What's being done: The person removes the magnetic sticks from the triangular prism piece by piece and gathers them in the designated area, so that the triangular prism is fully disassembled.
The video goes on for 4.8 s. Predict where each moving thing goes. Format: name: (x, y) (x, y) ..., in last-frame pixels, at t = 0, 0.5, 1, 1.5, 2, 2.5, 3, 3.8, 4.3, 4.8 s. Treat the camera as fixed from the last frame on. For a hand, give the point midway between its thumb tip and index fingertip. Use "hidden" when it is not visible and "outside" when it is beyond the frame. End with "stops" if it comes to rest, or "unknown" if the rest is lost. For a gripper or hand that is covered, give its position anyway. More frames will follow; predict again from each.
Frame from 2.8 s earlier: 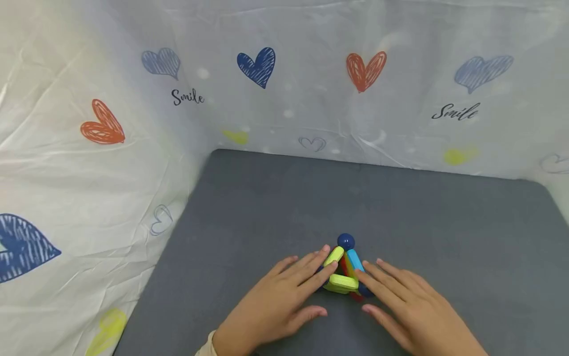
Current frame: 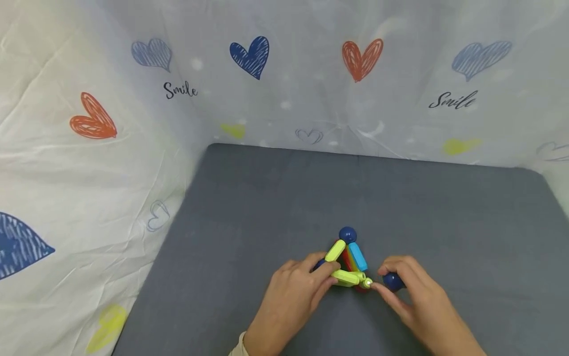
dark blue magnetic ball: (394, 281) (401, 238) (402, 187) (401, 172) stops
short light blue magnetic stick: (357, 256) (357, 256) (357, 256) (357, 256) (357, 256) (354, 252) (368, 249) (375, 238) (375, 195) (372, 173)
right hand: (377, 283) (391, 240) (397, 187) (396, 172) (379, 177) (348, 248) (354, 247) (364, 239) (371, 197) (370, 173)

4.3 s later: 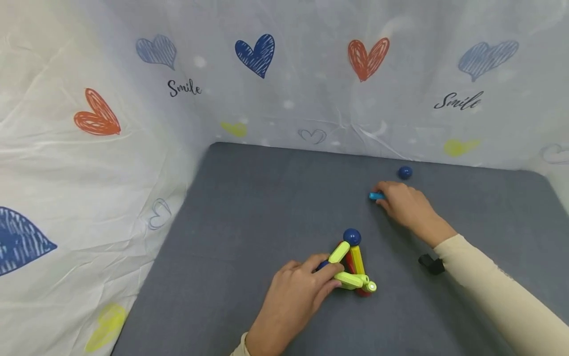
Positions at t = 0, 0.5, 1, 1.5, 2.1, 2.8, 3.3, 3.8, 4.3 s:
short light blue magnetic stick: (379, 196) (376, 174) stops
short lime magnetic stick: (371, 287) (371, 287) (371, 287) (371, 287) (371, 287) (373, 285) (386, 289) (383, 289) (383, 292)
right hand: (374, 198) (373, 173) (372, 171) (367, 171) (365, 247) (367, 291) (381, 294) (369, 293) (369, 295)

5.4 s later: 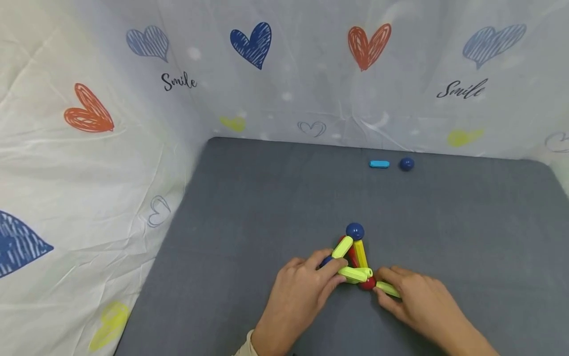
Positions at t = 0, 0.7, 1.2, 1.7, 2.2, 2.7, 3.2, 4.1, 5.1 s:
short lime magnetic stick: (388, 289) (382, 213) (378, 177) stops
short lime magnetic stick: (353, 274) (353, 274) (353, 274) (353, 274) (353, 274) (354, 274) (356, 276) (359, 282) (385, 208)
right hand: (375, 291) (378, 216) (374, 179) (376, 174) (376, 202) (357, 275) (354, 284) (361, 289) (385, 211)

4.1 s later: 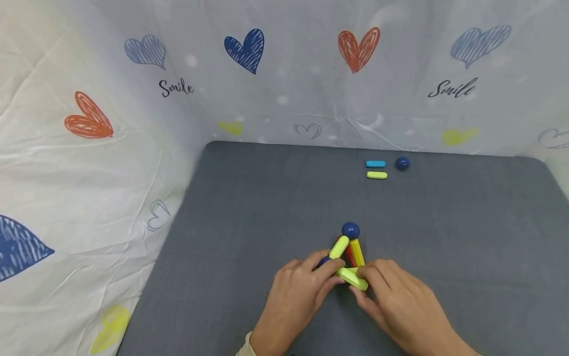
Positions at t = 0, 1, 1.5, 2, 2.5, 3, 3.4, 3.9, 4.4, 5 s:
short lime magnetic stick: (353, 279) (380, 206) (379, 190) stops
long lime magnetic stick: (353, 272) (353, 272) (353, 272) (353, 272) (353, 272) (353, 272) (353, 272) (353, 272) (353, 285) (348, 299)
right hand: (356, 287) (381, 210) (379, 192) (378, 186) (379, 186) (380, 189) (380, 191) (361, 261) (344, 289) (342, 300)

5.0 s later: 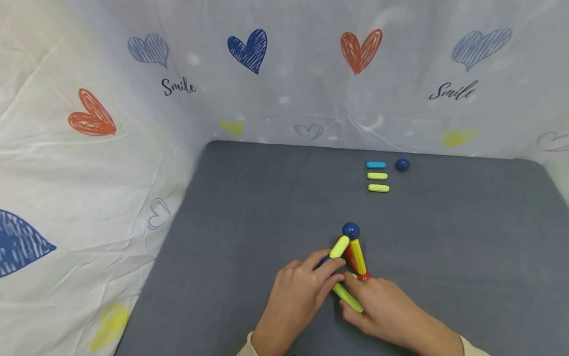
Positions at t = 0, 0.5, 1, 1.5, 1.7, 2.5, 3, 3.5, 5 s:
long lime magnetic stick: (348, 298) (369, 287) (424, 218) (429, 189) (432, 182) (433, 169) stops
dark blue magnetic ball: (351, 230) (351, 230) (351, 230) (351, 230) (351, 230) (351, 230) (351, 230) (351, 234) (366, 261)
multicolored magnetic prism frame: (349, 261) (348, 261) (348, 262) (348, 262) (348, 261) (348, 262) (347, 262) (347, 263) (339, 275)
left hand: (342, 273) (341, 273) (341, 273) (341, 272) (341, 271) (341, 272) (341, 272) (339, 263) (333, 260)
right hand: (341, 300) (355, 285) (419, 223) (427, 191) (429, 182) (432, 170) (410, 175) (351, 236) (357, 266)

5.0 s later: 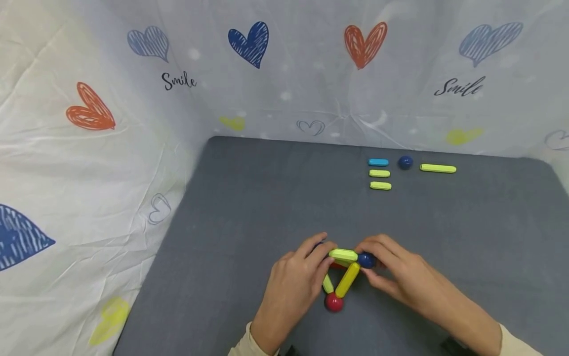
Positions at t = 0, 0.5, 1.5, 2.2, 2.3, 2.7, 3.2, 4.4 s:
dark blue magnetic ball: (366, 260) (366, 260) (374, 253) (397, 204) (399, 198) (409, 182) (408, 179) (406, 178)
right hand: (357, 264) (358, 264) (361, 257) (388, 208) (390, 201) (401, 183) (401, 179) (381, 209)

